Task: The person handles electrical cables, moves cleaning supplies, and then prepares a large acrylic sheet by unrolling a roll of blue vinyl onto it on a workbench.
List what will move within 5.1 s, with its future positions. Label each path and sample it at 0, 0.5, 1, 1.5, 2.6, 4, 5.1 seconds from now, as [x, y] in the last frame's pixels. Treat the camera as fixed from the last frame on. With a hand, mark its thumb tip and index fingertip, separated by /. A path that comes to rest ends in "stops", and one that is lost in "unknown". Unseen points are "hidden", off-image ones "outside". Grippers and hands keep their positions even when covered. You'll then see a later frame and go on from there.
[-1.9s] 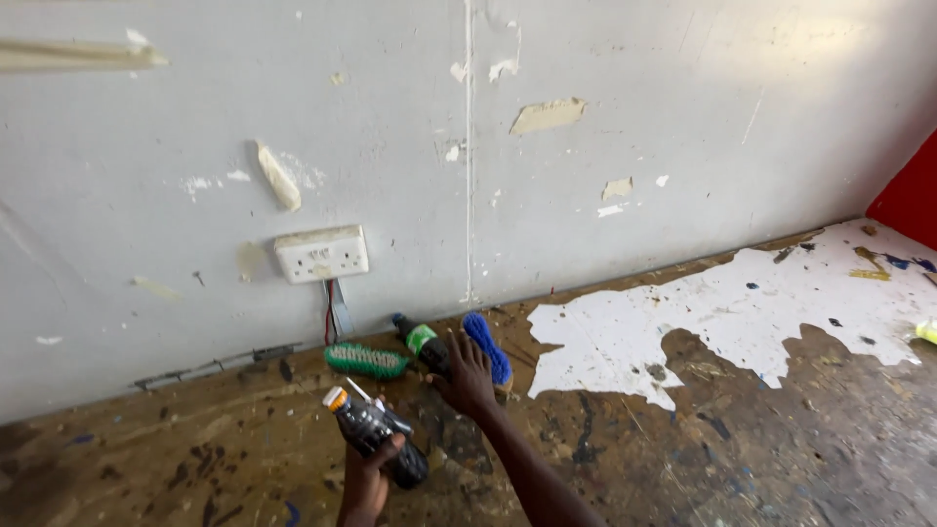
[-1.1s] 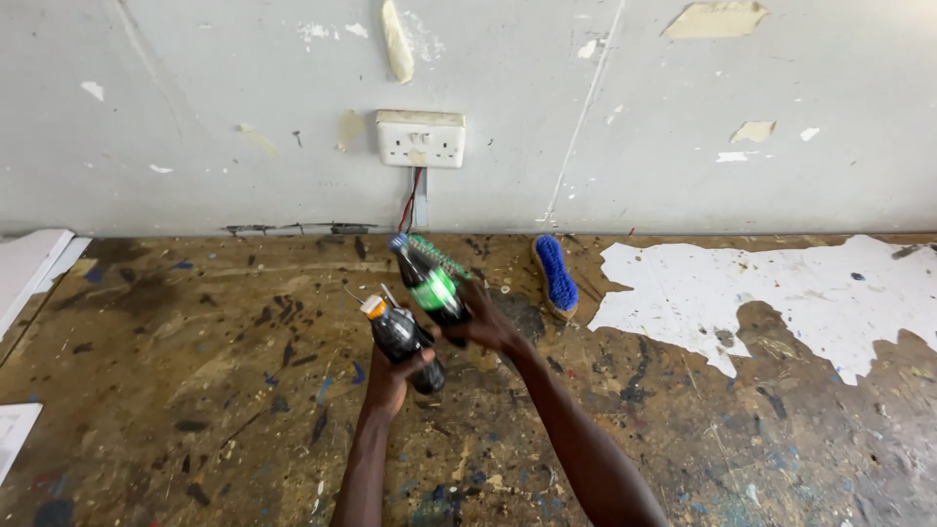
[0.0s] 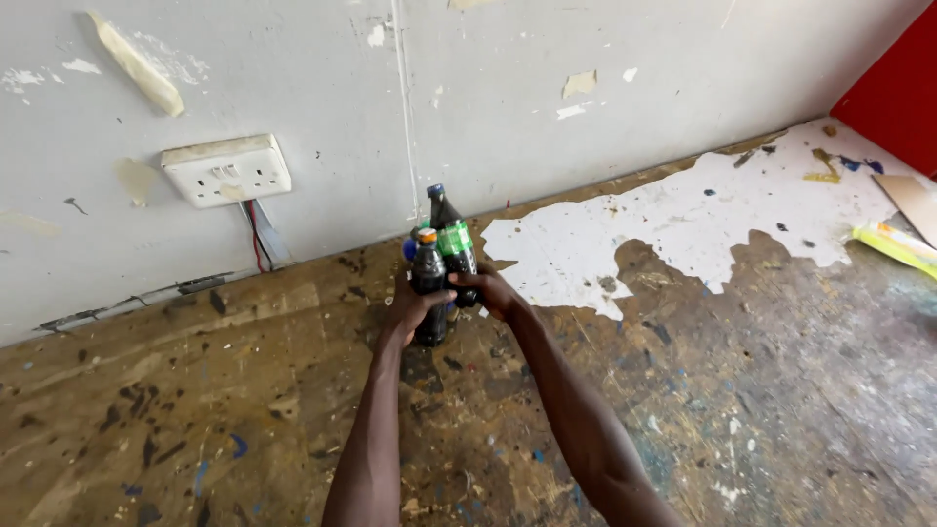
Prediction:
dark bottle with orange cap: [429, 285] [494, 470] outside outside outside outside outside
dark bottle with green label and blue cap: [454, 244] [572, 406] outside outside outside outside outside
green scrub brush: [420, 234] [530, 387] outside outside hidden hidden hidden
blue scrub brush: [411, 252] [513, 428] outside outside hidden hidden hidden
left hand: [472, 285]/[425, 255] [518, 480]/[499, 435] outside outside outside outside outside
right hand: [441, 277]/[443, 273] [561, 449]/[544, 423] outside outside outside outside outside

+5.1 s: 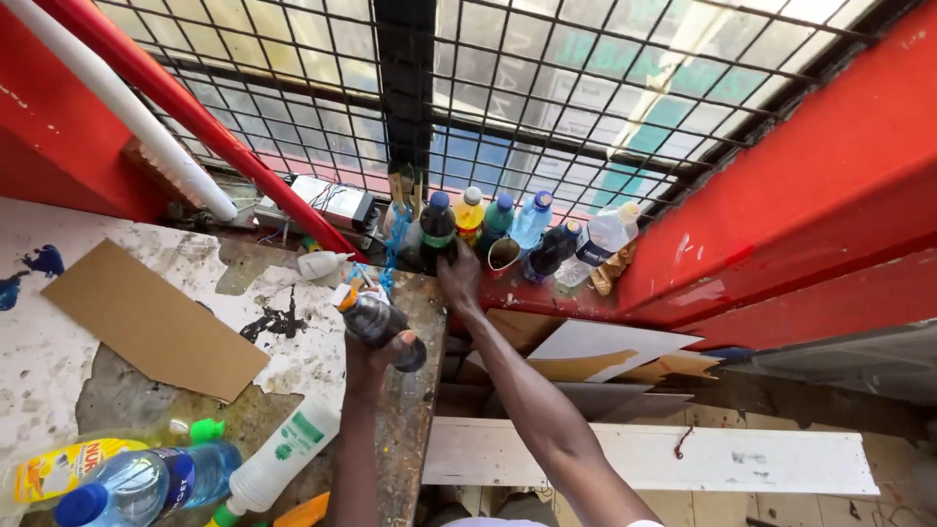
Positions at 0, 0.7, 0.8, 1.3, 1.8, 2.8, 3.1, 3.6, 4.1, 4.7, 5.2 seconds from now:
dark bottle with orange cap: [379, 325] [427, 315] [418, 310] [407, 318] [426, 303] [470, 258] stops
small dark bottle with white nozzle: hidden [468, 292] [482, 277] [466, 254] [461, 261] hidden hidden hidden hidden hidden hidden
small white-topped needle bottle: hidden hidden hidden hidden [402, 293] [402, 308] [409, 309] [427, 308] [526, 294] [518, 283] [518, 283]
left hand: [416, 331]/[394, 312] [461, 345]/[446, 288] [451, 334]/[433, 281] [437, 334]/[410, 286] [465, 315]/[389, 272] [417, 307]/[410, 297] [425, 309]/[415, 298] [443, 314]/[425, 296] [473, 323]/[465, 295] [453, 329]/[456, 322] outside/[650, 507]
right hand: [439, 253]/[446, 230] [458, 302]/[461, 275] [465, 282]/[476, 257] [457, 265]/[478, 238] [436, 349]/[442, 295] [464, 277]/[488, 264] [470, 279]/[481, 281] [477, 301]/[475, 294] [516, 303]/[529, 286] [528, 301]/[535, 299] [651, 478]/[603, 425]

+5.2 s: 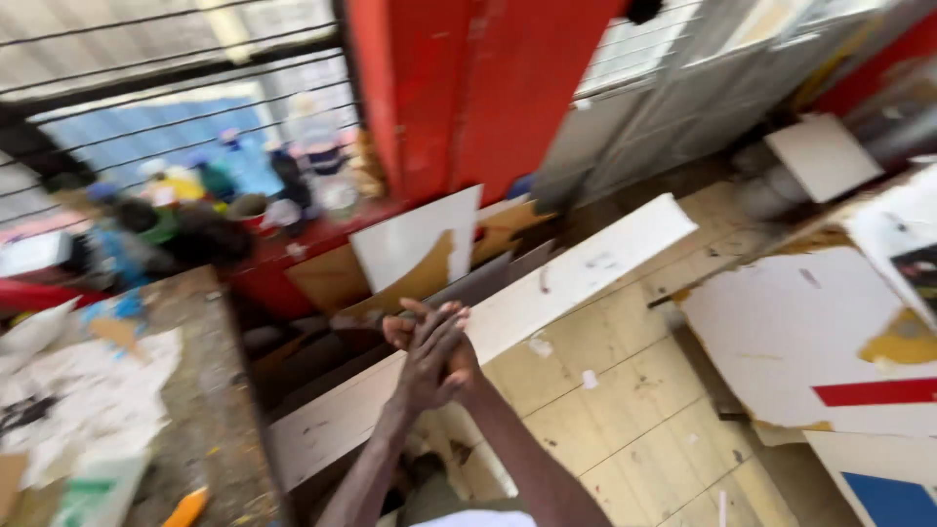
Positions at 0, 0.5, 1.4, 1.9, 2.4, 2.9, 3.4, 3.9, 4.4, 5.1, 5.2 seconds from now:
left hand: [475, 370]/[468, 322] [746, 472]/[733, 439] outside outside outside outside outside outside outside unknown
right hand: [472, 302]/[427, 288] [757, 499]/[755, 455] outside outside outside outside outside outside unknown

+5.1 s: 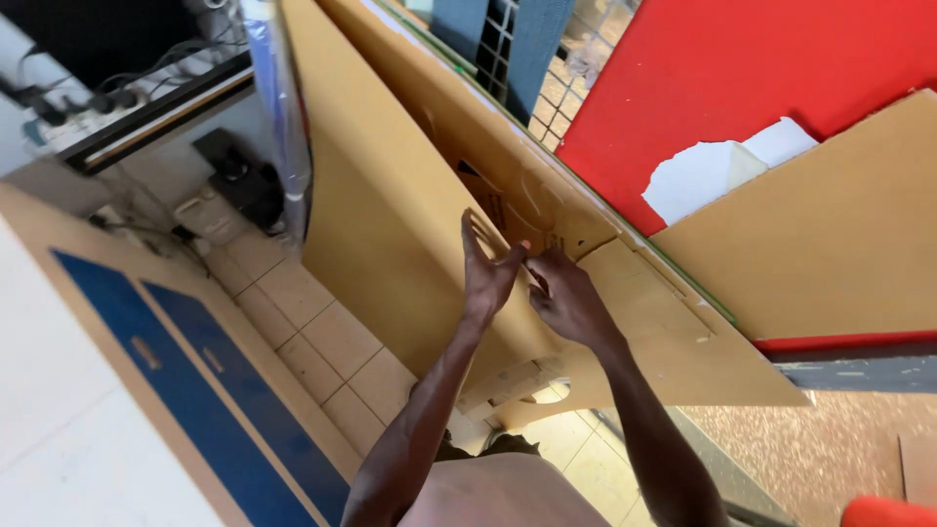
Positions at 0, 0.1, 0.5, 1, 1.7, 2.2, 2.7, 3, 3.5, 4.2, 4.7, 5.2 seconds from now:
large acrylic sheet with brown backing paper: [403, 227] [401, 244] [441, 342] [436, 490] outside outside outside outside outside outside hidden hidden
left hand: [527, 238]/[464, 212] [529, 255]/[465, 219] [512, 369]/[450, 317] [448, 507]/[404, 450] outside outside outside outside outside unknown
right hand: [535, 290]/[526, 272] [538, 303]/[529, 293] [532, 419]/[513, 397] outside outside outside outside outside outside unknown

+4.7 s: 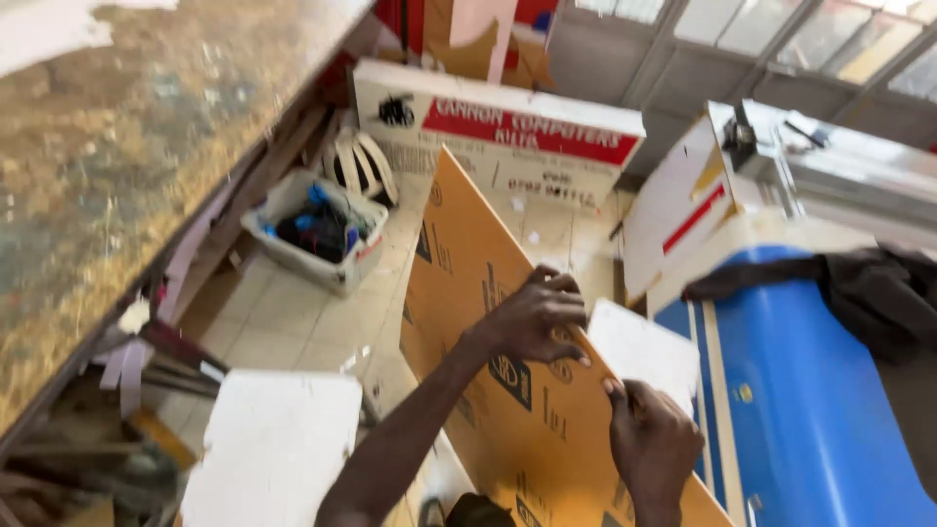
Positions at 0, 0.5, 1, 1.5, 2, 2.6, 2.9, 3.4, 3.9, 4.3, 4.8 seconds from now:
large acrylic sheet with brown backing paper: [520, 388] [492, 232] [459, 164] [457, 79] [420, 34] [323, 80] [233, 49] [220, 97] [207, 88] [218, 100] [222, 144]
left hand: [587, 363]/[578, 334] [394, 136]/[359, 129] [360, 117]/[352, 121] [326, 104]/[324, 115] [283, 108]/[277, 117] [200, 199]/[182, 242] [59, 134]/[29, 173] outside [185, 106]/[148, 75] [254, 127]/[208, 117] [241, 126]/[192, 120]
right hand: [611, 381]/[617, 396] [550, 190]/[552, 200] [482, 87]/[489, 98] outside/[477, 1] outside outside outside [159, 49]/[124, 0] [184, 113]/[150, 73] [200, 105]/[169, 74] [351, 137]/[364, 122]

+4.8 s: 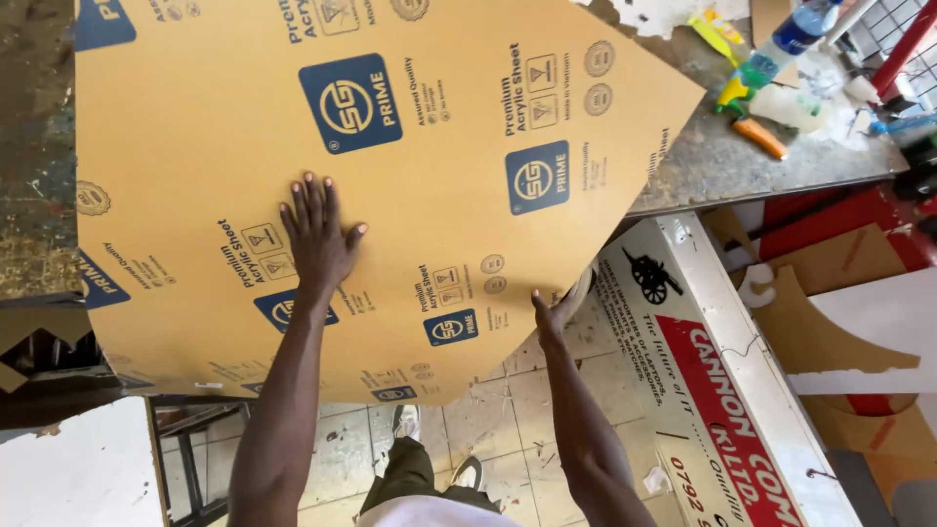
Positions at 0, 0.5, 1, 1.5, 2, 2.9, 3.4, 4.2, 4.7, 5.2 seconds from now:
large acrylic sheet with brown backing paper: [373, 198] [371, 191] [368, 183] [384, 230] [402, 287] [398, 282] [390, 228] [389, 250] [388, 269] [405, 283]
left hand: [368, 220]/[330, 176] [356, 208]/[323, 168] [424, 177]/[377, 145] [405, 159]/[375, 143] [518, 268]/[497, 237] [461, 352]/[435, 324] [421, 323]/[391, 302] [394, 430]/[387, 406] [334, 454]/[274, 450] [304, 478]/[261, 479]
right hand: [529, 283]/[567, 279] [582, 277]/[578, 292] [593, 108]/[606, 129] [505, 181]/[502, 145] [496, 196]/[494, 165] [503, 290]/[497, 259] [486, 211]/[478, 184] [409, 398]/[403, 365] [468, 442]/[504, 409] [532, 414]/[550, 395]

